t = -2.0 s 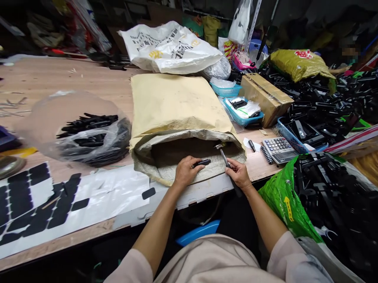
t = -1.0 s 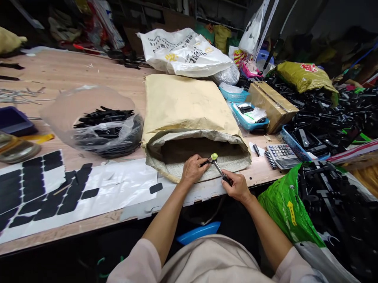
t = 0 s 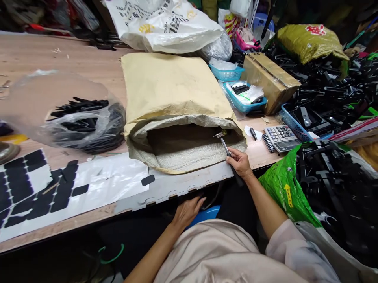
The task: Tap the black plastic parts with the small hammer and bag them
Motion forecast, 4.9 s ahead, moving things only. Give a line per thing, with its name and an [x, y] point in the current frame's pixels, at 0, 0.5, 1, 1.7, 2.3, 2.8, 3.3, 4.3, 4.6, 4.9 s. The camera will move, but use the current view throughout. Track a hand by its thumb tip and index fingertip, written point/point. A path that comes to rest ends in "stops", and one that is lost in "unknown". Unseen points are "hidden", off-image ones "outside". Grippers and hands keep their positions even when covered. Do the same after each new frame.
small hammer: [229, 154] [232, 154] [232, 153] [221, 159] [211, 163] [228, 150] stops
black plastic part: hidden hidden hidden [200, 151] [195, 152] [199, 146] [205, 201] hidden hidden hidden
left hand: [203, 201]/[205, 196] [220, 162]/[221, 164] unknown
right hand: [226, 158]/[225, 149] [230, 155]/[228, 146] [229, 154]/[228, 146] [222, 165]/[219, 154] [213, 170]/[208, 160] [225, 154]/[224, 146] stops

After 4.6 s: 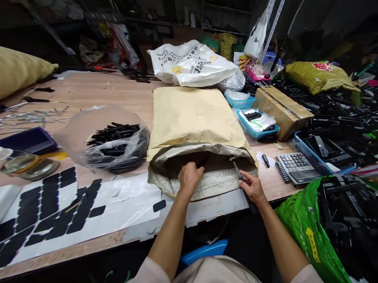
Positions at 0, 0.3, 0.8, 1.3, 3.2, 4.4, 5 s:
small hammer: [241, 178] [240, 179] [231, 190] [223, 192] [238, 182] [231, 193] [236, 182]
black plastic part: hidden hidden hidden hidden [209, 163] [211, 178] [214, 178]
right hand: [239, 181]/[236, 171] [238, 182]/[236, 172] [231, 198]/[226, 183] [225, 200]/[219, 187] [236, 186]/[233, 176] [232, 199]/[227, 186] [235, 190]/[232, 179]

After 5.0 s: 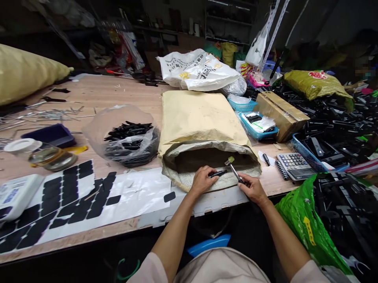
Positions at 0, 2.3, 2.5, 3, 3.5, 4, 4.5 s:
black plastic part: hidden hidden [214, 170] [215, 171] [214, 171] [215, 171] [218, 194]

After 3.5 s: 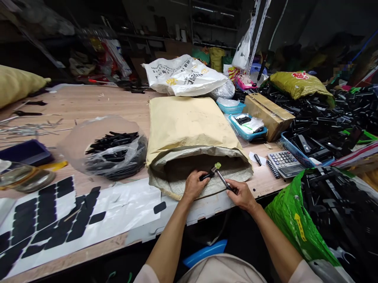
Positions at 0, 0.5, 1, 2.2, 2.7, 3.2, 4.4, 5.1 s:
small hammer: [227, 185] [232, 179] [233, 177] [234, 178] [239, 175] [239, 176] stops
black plastic part: [206, 176] [207, 176] [209, 200] hidden hidden hidden hidden hidden
left hand: [207, 178]/[208, 173] [208, 177]/[208, 174] [207, 198]/[215, 205] [224, 185]/[223, 190] unknown
right hand: [227, 191]/[222, 180] [231, 183]/[227, 175] [233, 182]/[228, 173] [235, 184]/[230, 173] [238, 180]/[236, 169] [237, 180]/[235, 169] stops

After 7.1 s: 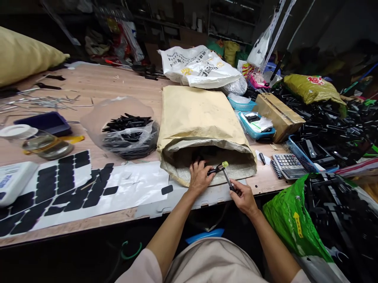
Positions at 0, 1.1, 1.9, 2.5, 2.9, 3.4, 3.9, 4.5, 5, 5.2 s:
small hammer: [230, 186] [236, 178] [236, 178] [237, 177] [241, 177] [242, 177] [241, 177] [235, 180] [234, 183] [231, 184]
black plastic part: [213, 171] [216, 221] hidden hidden hidden hidden hidden hidden hidden hidden
black plastic part: [201, 168] [201, 168] [201, 168] [201, 168] [201, 168] [205, 170] [209, 171] [219, 171] [217, 172] [215, 171]
left hand: [213, 173]/[213, 170] [210, 223]/[216, 220] [212, 158]/[210, 161] [209, 160]/[208, 158] [236, 166]/[237, 166] [211, 162]/[210, 165] [209, 173]/[208, 171] [219, 174]/[219, 171] stops
right hand: [230, 191]/[227, 179] [236, 183]/[233, 172] [235, 183]/[232, 173] [236, 183]/[233, 171] [239, 183]/[239, 171] [240, 182]/[240, 170] [240, 182]/[238, 170] [236, 186]/[232, 175] [235, 191]/[230, 178] [233, 191]/[228, 180]

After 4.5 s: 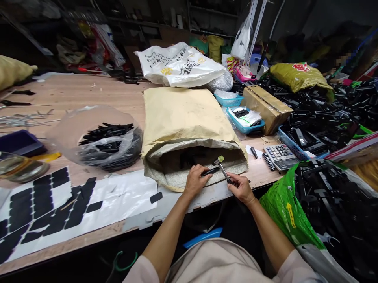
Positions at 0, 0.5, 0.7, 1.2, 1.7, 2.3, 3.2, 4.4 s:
black plastic part: [210, 171] [208, 172] [206, 172] [218, 195] hidden hidden hidden hidden
black plastic part: [193, 164] [193, 164] [193, 164] [193, 164] [193, 164] [201, 157] [208, 171] [213, 224]
left hand: [211, 174]/[211, 171] [211, 173]/[211, 171] [210, 174]/[211, 171] [211, 199]/[214, 192] [203, 235]/[207, 222] [201, 160]/[201, 157] [209, 174]/[208, 169] [211, 226]/[215, 224]

